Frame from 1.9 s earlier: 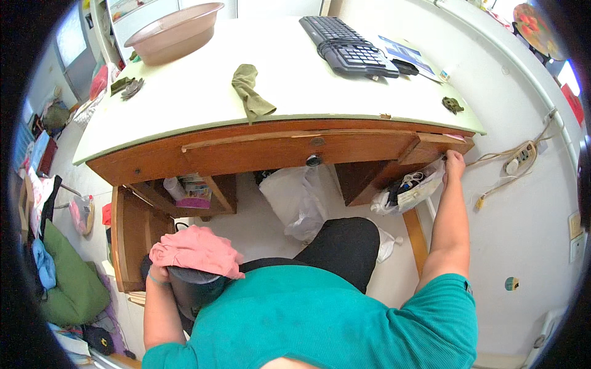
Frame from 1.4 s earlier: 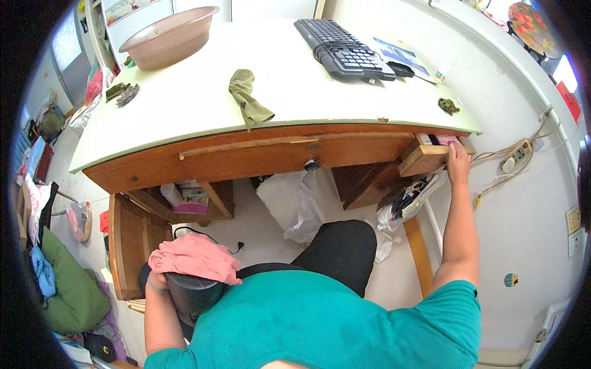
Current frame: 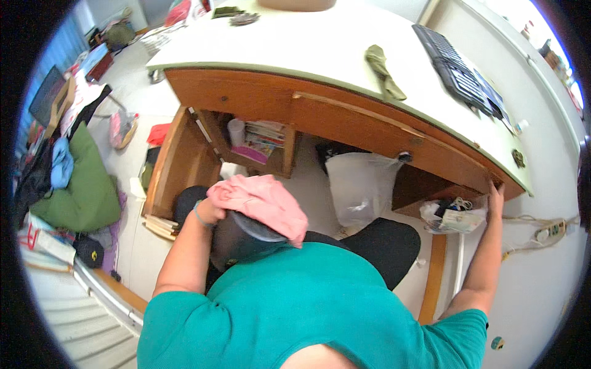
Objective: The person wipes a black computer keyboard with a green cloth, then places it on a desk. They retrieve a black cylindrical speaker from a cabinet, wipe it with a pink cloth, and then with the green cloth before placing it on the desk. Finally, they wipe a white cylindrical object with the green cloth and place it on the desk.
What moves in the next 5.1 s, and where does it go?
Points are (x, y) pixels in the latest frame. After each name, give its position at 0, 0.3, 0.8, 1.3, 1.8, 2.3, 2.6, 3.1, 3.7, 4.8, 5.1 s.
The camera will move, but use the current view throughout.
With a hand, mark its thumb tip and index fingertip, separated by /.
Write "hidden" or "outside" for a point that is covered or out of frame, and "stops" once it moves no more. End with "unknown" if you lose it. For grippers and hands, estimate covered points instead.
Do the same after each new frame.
black cylindrical speaker: (242, 242) (248, 244) (240, 245) (237, 239) (237, 222) (250, 198) (263, 207) (249, 206) (251, 205) (303, 207) (293, 223)
pink cloth: (260, 203) (269, 206) (235, 194) (245, 180) (283, 235) (280, 155) (249, 125) (264, 141) (284, 149) (433, 68) (433, 68)
olive green cloth: (383, 73) (383, 73) (383, 73) (383, 73) (383, 73) (383, 73) (383, 73) (383, 73) (383, 73) (378, 65) (335, 156)
left hand: (225, 219)/(235, 193) (237, 228)/(251, 206) (217, 236)/(263, 201) (213, 236)/(261, 201) (201, 205)/(251, 179) (210, 153)/(252, 149) (222, 153)/(263, 145) (200, 164)/(252, 146) (213, 205)/(254, 175) (259, 206)/(310, 172) (265, 224)/(319, 169)
right hand: (490, 180)/(498, 178) (424, 200)/(424, 182) (270, 278)/(249, 214) (265, 271)/(252, 205) (281, 178)/(264, 172) (276, 198)/(280, 152) (259, 172)/(237, 163) (280, 205)/(275, 172) (273, 206)/(280, 143) (383, 78)/(395, 74) (306, 229)/(283, 165)

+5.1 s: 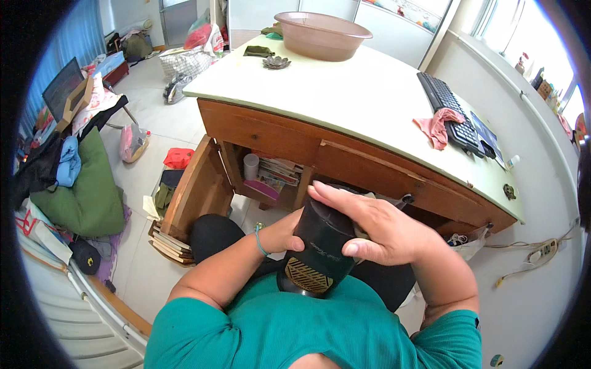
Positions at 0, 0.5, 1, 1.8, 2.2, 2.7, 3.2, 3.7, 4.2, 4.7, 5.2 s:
black cylindrical speaker: (319, 251) (327, 262) (320, 258) (324, 253) (317, 270) (316, 239) (312, 262) (313, 276) (325, 253) (352, 268) (334, 278)
olive green cloth: (368, 197) (340, 190) (351, 228) (365, 246) (344, 251) (358, 225) (325, 188) (314, 198) (345, 222) (346, 241) (331, 229)
left hand: (302, 250)/(339, 207) (313, 276)/(349, 215) (299, 272)/(339, 212) (300, 269)/(337, 212) (305, 277)/(341, 222) (287, 232)/(326, 214) (312, 230)/(331, 207) (314, 271)/(329, 218) (318, 262)/(334, 211) (345, 282)/(352, 218) (331, 269)/(327, 194)
right hand: (342, 252)/(322, 202) (353, 287)/(333, 212) (357, 301)/(336, 225) (361, 252)/(344, 204) (329, 278)/(306, 212) (359, 232)/(367, 197) (315, 244)/(311, 212) (316, 251)/(309, 230) (354, 260)/(332, 244) (355, 232)/(357, 227) (356, 273)/(332, 253)

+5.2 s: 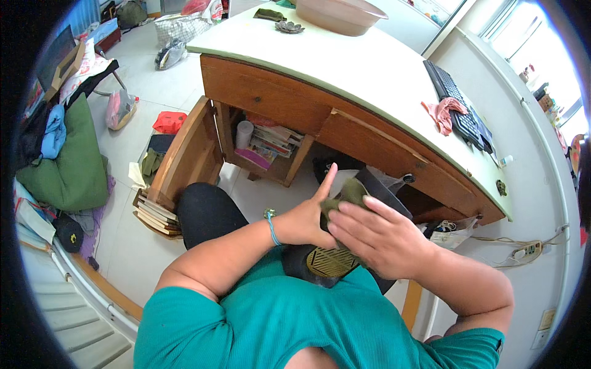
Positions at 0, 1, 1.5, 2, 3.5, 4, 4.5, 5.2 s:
black cylindrical speaker: (337, 254) (368, 244) (353, 229) (339, 229) (355, 228) (327, 252) (344, 235) (330, 229)
olive green cloth: (345, 199) (390, 205) (399, 204) (392, 228) (395, 177) (360, 180) (381, 196) (375, 214)
left hand: (335, 243)/(334, 165) (350, 260)/(356, 178) (325, 256)/(345, 169) (316, 261)/(344, 199) (326, 262)/(347, 192) (321, 260)/(355, 205) (326, 263)/(351, 195) (321, 258)/(348, 202)
right hand: (363, 249)/(340, 226) (370, 191)/(370, 197) (393, 186)/(371, 169) (397, 278)/(380, 209) (396, 153)/(380, 172) (346, 250)/(328, 217) (390, 263)/(371, 170) (360, 267)/(344, 170)

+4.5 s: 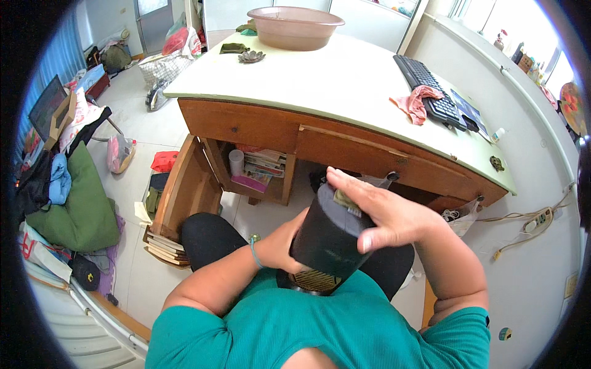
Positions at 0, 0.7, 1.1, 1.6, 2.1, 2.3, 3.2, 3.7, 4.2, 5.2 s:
black cylindrical speaker: (328, 242) (316, 235) (300, 220) (310, 223) (316, 226) (320, 227) (321, 227) (328, 247) (325, 231) (358, 232)
olive green cloth: (345, 199) (341, 218) (322, 189) (335, 170) (353, 191) (361, 201) (358, 241) (325, 167) (350, 186) (389, 197)
left hand: (314, 270)/(330, 203) (306, 266)/(328, 210) (284, 241)/(302, 205) (288, 235)/(304, 213) (300, 234)/(309, 202) (308, 235)/(315, 202) (321, 237)/(316, 197) (335, 238)/(326, 200) (333, 236)/(314, 198) (345, 261)/(349, 195)
right hand: (361, 262)/(338, 176) (331, 269)/(308, 181) (301, 272)/(297, 218) (338, 187)/(341, 159) (342, 255)/(353, 203) (333, 278)/(348, 212) (341, 276)/(354, 225) (307, 219)/(309, 202) (343, 237)/(329, 209) (376, 179)/(357, 184)

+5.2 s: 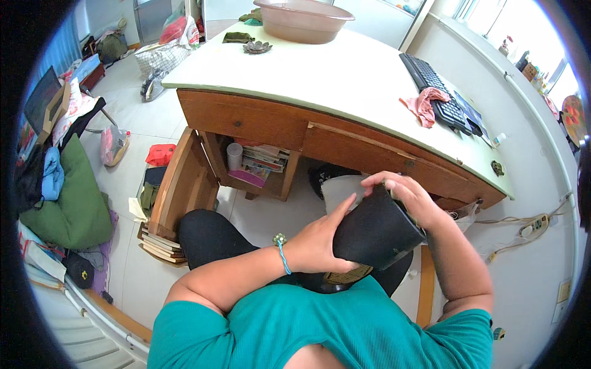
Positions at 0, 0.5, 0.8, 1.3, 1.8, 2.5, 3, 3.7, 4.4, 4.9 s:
black cylindrical speaker: (371, 238) (384, 249) (396, 266) (399, 83) (528, 153) (508, 150) (506, 143) (515, 147) (511, 147) (510, 146)
olive green cloth: (399, 201) (440, 243) (456, 243) (478, 244) (499, 243) (502, 182) (494, 177) (491, 166) (489, 164) (487, 163)
left hand: (353, 264)/(357, 197) (355, 280)/(377, 211) (358, 293)/(391, 223) (327, 58)/(355, 63) (510, 163)/(502, 100) (499, 156)/(500, 115) (480, 161)/(482, 131) (493, 143)/(510, 125) (522, 135)/(524, 123) (521, 133)/(523, 122)
right hand: (387, 182)/(366, 186) (430, 224)/(416, 214) (406, 237)/(401, 227) (385, 235)/(386, 234) (513, 215)/(505, 200) (496, 168)/(499, 166) (495, 162)/(500, 164) (491, 173)/(491, 169) (485, 159)/(483, 155) (484, 158)/(486, 157)

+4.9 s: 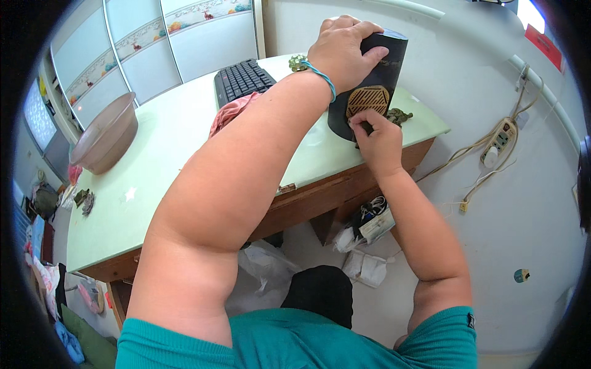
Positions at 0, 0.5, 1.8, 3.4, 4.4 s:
olive green cloth: (364, 128) (385, 119) (399, 62) (112, 248) (138, 214)
left hand: (382, 49)/(377, 29) (379, 49)/(375, 30) (353, 54)/(374, 29) (178, 268)/(163, 260) (163, 298)/(174, 279)
right hand: (356, 126)/(357, 122) (393, 121)/(387, 114) (414, 49)/(415, 43) (123, 222)/(123, 221) (136, 177)/(142, 172)

